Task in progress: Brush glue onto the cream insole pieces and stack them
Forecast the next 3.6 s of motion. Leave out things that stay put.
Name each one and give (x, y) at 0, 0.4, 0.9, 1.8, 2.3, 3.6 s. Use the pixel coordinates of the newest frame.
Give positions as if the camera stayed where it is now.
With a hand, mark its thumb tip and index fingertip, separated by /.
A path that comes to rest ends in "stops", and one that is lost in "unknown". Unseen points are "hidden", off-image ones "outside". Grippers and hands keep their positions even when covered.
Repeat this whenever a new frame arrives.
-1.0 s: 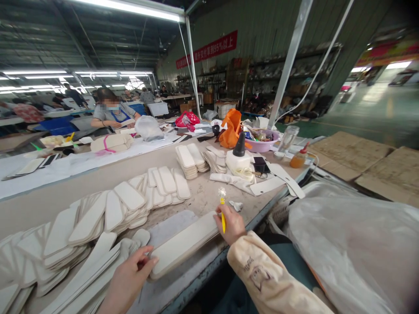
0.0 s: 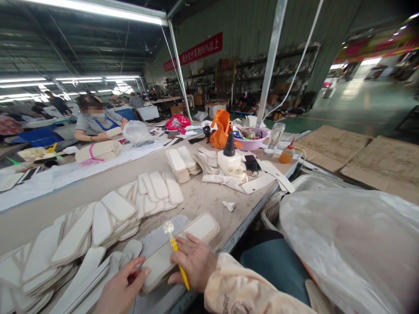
yellow-handled glue brush: (178, 257) (219, 220) (226, 221) (220, 278) (218, 274) (219, 286)
layered cream insole piece: (181, 247) (180, 247) (178, 245) (169, 285) (174, 281) (170, 282)
right hand: (168, 280)/(172, 260) (211, 227)/(211, 220) (217, 226)/(219, 219) (205, 293)/(215, 286) (204, 284)/(216, 283) (203, 292)/(213, 289)

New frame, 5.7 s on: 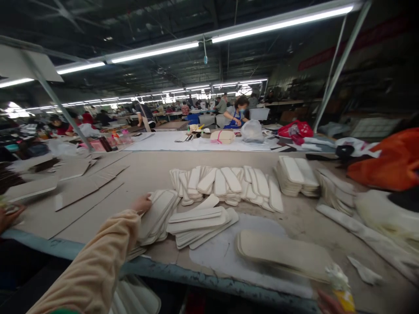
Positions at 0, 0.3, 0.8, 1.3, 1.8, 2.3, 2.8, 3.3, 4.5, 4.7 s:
yellow-handled glue brush: hidden outside outside (277, 250) (324, 263) (312, 276) (300, 266) (350, 289) (290, 271) (307, 270)
left hand: (153, 202)/(155, 197) (182, 208)/(183, 202) (252, 255)/(249, 228) (253, 255)/(246, 224) (251, 253)/(249, 224) stops

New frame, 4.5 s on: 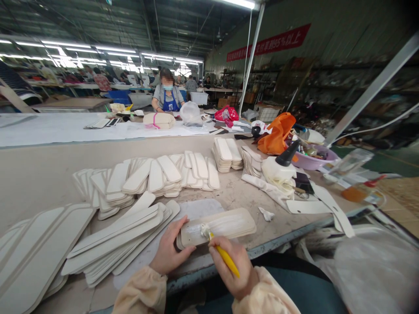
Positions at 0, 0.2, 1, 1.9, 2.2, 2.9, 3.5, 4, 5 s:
yellow-handled glue brush: (220, 249) (233, 240) (217, 249) (243, 238) (245, 237) (240, 242) (244, 243) (241, 245) (216, 239)
right hand: (214, 251)/(210, 250) (227, 239)/(223, 237) (212, 246)/(207, 247) (236, 234)/(233, 233) (240, 233)/(236, 231) (236, 239)/(232, 237) (238, 241)/(234, 238) (234, 244)/(231, 240) (210, 236)/(209, 244)

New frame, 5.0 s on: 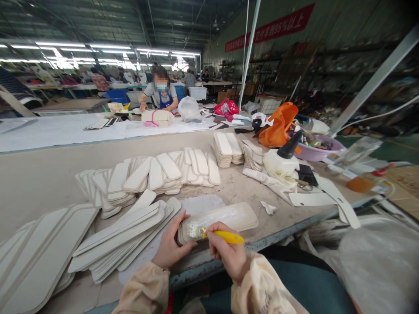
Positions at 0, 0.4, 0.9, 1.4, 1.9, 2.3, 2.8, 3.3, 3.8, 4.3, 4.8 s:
yellow-handled glue brush: (216, 235) (225, 229) (216, 229) (214, 233) (244, 229) (239, 240) (233, 236) (274, 231) (264, 233) (267, 232) (263, 239)
right hand: (210, 232)/(209, 240) (218, 224)/(217, 232) (211, 226)/(209, 233) (209, 229)/(207, 235) (235, 221)/(233, 226) (232, 233)/(228, 237) (227, 230)/(225, 238) (269, 226)/(264, 226) (255, 228)/(251, 227) (260, 229)/(256, 227) (258, 235)/(254, 236)

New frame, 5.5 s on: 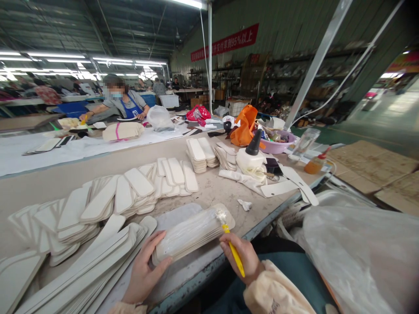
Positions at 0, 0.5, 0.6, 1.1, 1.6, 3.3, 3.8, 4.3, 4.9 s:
yellow-handled glue brush: (230, 244) (232, 244) (232, 244) (230, 243) (233, 246) hidden hidden (249, 238) (256, 229)
cream insole strip: (79, 270) (79, 270) (79, 270) (79, 270) (79, 270) (93, 254) (91, 257) (189, 287) (209, 253)
left hand: (167, 256)/(164, 234) (167, 255)/(164, 234) (167, 255)/(164, 234) (167, 255)/(164, 234) (168, 256)/(165, 234) (103, 259)/(101, 252) (104, 248)/(99, 252) (174, 280)/(175, 288) (179, 277)/(177, 267)

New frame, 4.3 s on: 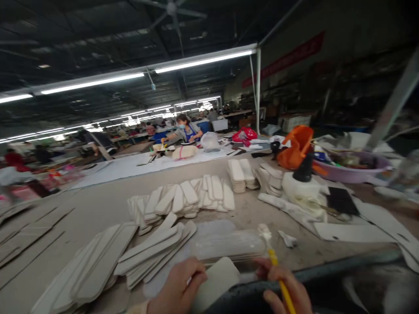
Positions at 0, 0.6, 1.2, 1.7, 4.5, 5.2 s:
yellow-handled glue brush: (276, 266) (289, 262) (267, 238) (265, 239) (271, 274) hidden
cream insole strip: (213, 284) (236, 264) (229, 239) (227, 242) (231, 247) (230, 253)
left hand: (202, 270)/(203, 277) (207, 273)/(207, 267) (200, 241)/(197, 233) (199, 244)/(197, 237) (202, 207)/(201, 200) (210, 217)/(205, 208)
right hand: (262, 301)/(268, 290) (271, 255)/(279, 263) (258, 235)/(259, 237) (256, 238)/(258, 236) (250, 274)/(260, 280) unknown

